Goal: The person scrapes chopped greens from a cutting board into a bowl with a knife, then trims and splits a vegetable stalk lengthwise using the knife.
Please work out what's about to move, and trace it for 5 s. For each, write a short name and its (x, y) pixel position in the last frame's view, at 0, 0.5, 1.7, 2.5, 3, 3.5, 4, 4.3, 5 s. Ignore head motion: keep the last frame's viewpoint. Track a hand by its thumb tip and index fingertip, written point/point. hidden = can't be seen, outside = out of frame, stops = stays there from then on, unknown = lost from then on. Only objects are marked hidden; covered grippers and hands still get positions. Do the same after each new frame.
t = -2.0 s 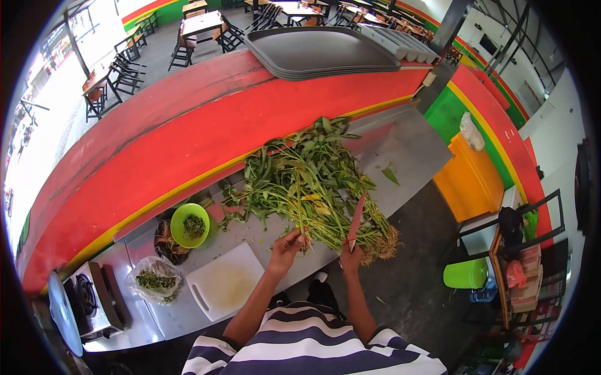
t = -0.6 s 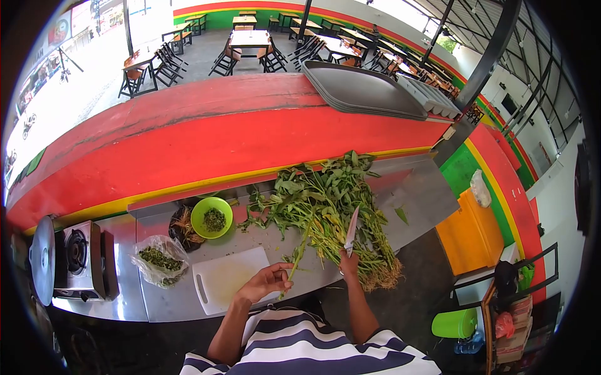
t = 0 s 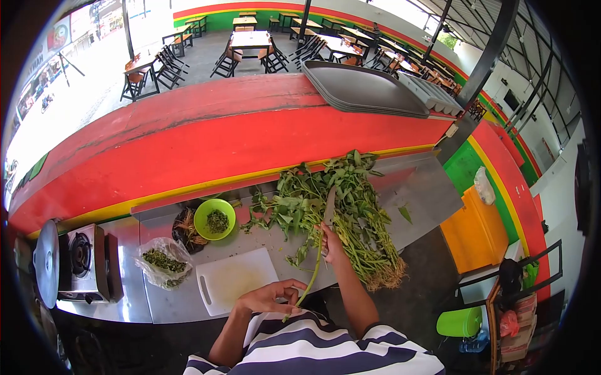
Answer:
kitchen knife: (328, 214) (321, 198) (330, 235) (309, 286) (268, 320) (252, 314) (250, 311) (252, 307) (236, 308)
long water spinach stalk: (316, 265) (297, 261) (244, 224) (256, 264) (248, 289) (245, 281) (244, 291) (227, 291) (222, 295)
left hand: (298, 311)/(309, 289) (276, 320)/(288, 295) (227, 303)/(231, 285) (250, 320)/(249, 311) (242, 334)/(238, 330) (236, 331)/(233, 326) (232, 334)/(232, 329) (222, 329)/(228, 326) (226, 340)/(230, 341)
right hand: (324, 222)/(315, 226) (319, 201)/(314, 205) (328, 237)/(321, 238) (311, 296)/(309, 299) (273, 332)/(271, 327) (257, 325)/(256, 322) (253, 326)/(257, 319) (256, 322)/(257, 316) (244, 322)/(244, 319)

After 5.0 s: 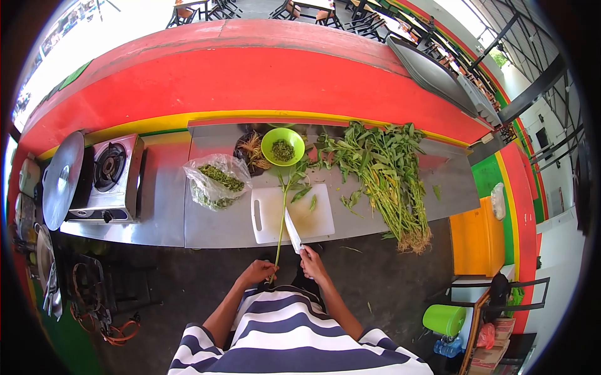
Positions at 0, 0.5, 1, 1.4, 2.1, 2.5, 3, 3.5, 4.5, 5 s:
kitchen knife: (294, 235) (295, 236) (296, 237) (307, 243) (302, 242) (303, 244) (301, 242) (300, 240) (303, 231) (304, 235)
left hand: (276, 268)/(278, 271) (276, 269)/(279, 271) (274, 254)/(274, 255) (275, 242)/(279, 244) (271, 259)/(273, 260) (272, 261)/(272, 260) (270, 256)/(277, 257) (262, 263)/(268, 267) (271, 233)/(274, 233) (266, 245)/(269, 248)
right hand: (300, 251)/(298, 248) (300, 251)/(300, 249) (303, 252)/(300, 252) (313, 257)/(310, 260) (308, 253)/(307, 257) (310, 255)/(309, 261) (306, 257)/(305, 260) (306, 255)/(304, 257) (307, 247)/(305, 251) (308, 248)/(307, 254)

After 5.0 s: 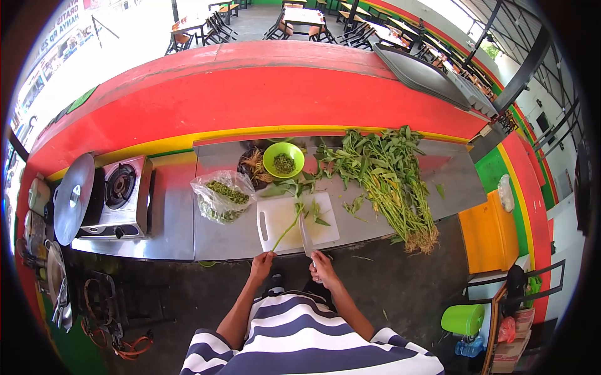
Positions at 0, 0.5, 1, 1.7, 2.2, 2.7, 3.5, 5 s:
kitchen knife: (307, 240) (297, 248) (296, 249) (305, 249) (303, 244) (301, 245) (300, 246) (304, 235)
long water spinach stalk: (286, 231) (280, 235) (286, 235) (268, 237) (280, 246) (284, 249) (276, 252) (276, 258)
left hand: (272, 253)/(276, 256) (269, 256)/(273, 260) (277, 251)/(285, 256) (264, 249)/(268, 253) (277, 258)/(273, 258) (281, 263)/(277, 263) (273, 258)/(277, 262) (267, 269)/(274, 279)
right hand: (312, 253)/(312, 258) (303, 259)/(303, 263) (300, 262)/(303, 264) (310, 263)/(307, 269) (309, 256)/(302, 261) (307, 256)/(300, 261) (304, 260)/(302, 265) (312, 252)/(315, 254)

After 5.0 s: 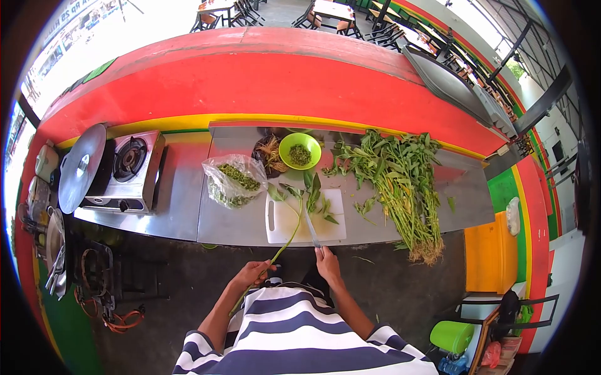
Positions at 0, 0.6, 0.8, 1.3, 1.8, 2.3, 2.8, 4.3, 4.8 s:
kitchen knife: (312, 231) (311, 233) (315, 234) (310, 237) (298, 242) (290, 235) (291, 232) (284, 214) (315, 215)
long water spinach stalk: (281, 250) (278, 252) (279, 256) (267, 255) (265, 255) (268, 253) (268, 255) (250, 177) (275, 203)
small pile of cut green leaves: (320, 204) (320, 204) (320, 204) (320, 204) (320, 204) (320, 204) (320, 204) (277, 197) (253, 208)
left hand: (270, 261)/(275, 271) (268, 261)/(274, 273) (270, 263)/(275, 274) (265, 264)/(265, 270) (264, 266)/(258, 268) (266, 267)/(262, 270) (263, 266)/(260, 270) (251, 187)/(258, 192) (270, 212)/(273, 213)
right hand: (317, 248)/(321, 251) (317, 246)/(323, 247) (320, 244)/(326, 244) (317, 251)/(324, 253) (304, 253)/(302, 264) (295, 243)/(294, 254) (294, 244)/(298, 253) (292, 228)/(295, 222) (317, 236)/(320, 231)

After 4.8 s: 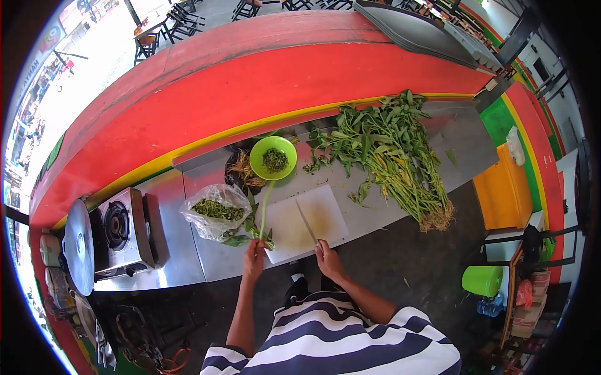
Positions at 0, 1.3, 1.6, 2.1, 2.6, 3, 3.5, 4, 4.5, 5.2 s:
kitchen knife: (308, 226) (345, 207) (341, 239) (403, 245) (411, 234) (415, 220) (417, 241) (435, 232) (433, 230) (419, 223)
long water spinach stalk: (262, 230) (241, 263) (284, 245) (362, 279) (373, 321) (396, 285) (410, 261) (429, 253) (431, 251) (415, 276)
left hand: (259, 242)/(264, 239) (247, 274)/(257, 266) (281, 251)/(293, 238) (361, 267)/(340, 264) (412, 282)/(412, 272) (404, 264)/(404, 257) (413, 258)/(415, 251) (431, 252)/(433, 246) (433, 250)/(435, 244) (425, 249)/(423, 248)
right hand: (316, 248)/(318, 240) (345, 224)/(345, 231) (348, 274)/(352, 272) (409, 279)/(413, 273) (416, 273)/(416, 268) (427, 257)/(421, 245) (436, 270)/(430, 257) (446, 266)/(443, 252) (444, 264)/(444, 248) (437, 257)/(428, 244)

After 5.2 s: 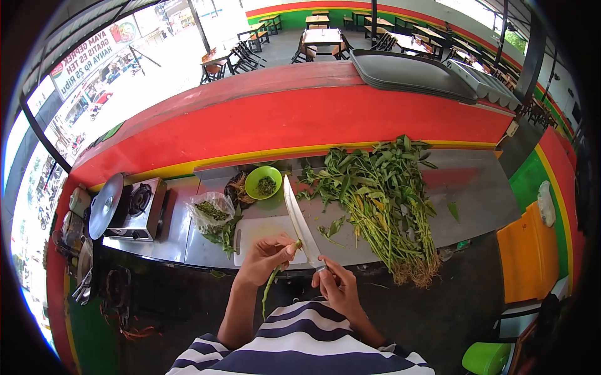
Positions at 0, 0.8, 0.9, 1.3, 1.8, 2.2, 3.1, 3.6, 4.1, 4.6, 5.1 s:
kitchen knife: (300, 226) (298, 237) (301, 237) (300, 244) (296, 252) (282, 242) (296, 240) (293, 233) (296, 239) (289, 244) (289, 257)
long water spinach stalk: (276, 271) (267, 280) (265, 279) (274, 271) (283, 259) (265, 269) (281, 257) (280, 249) (278, 244) (279, 250) (279, 258)
left hand: (293, 248)/(297, 250) (285, 248)/(291, 251) (286, 251)/(293, 254) (284, 261)/(291, 263) (281, 264)/(287, 263) (270, 251)/(276, 254) (280, 257)/(285, 256) (277, 249)/(282, 249) (276, 246)/(280, 245) (277, 254)/(283, 254) (275, 261)/(281, 262)
right hand: (322, 273)/(316, 256) (318, 280)/(312, 266) (319, 281)/(313, 267) (322, 286)/(318, 273) (328, 293)/(320, 282) (310, 277)/(306, 262) (316, 279)/(311, 267) (311, 273)/(307, 261) (319, 275)/(314, 265) (312, 281)/(307, 269) (314, 293)/(310, 280)

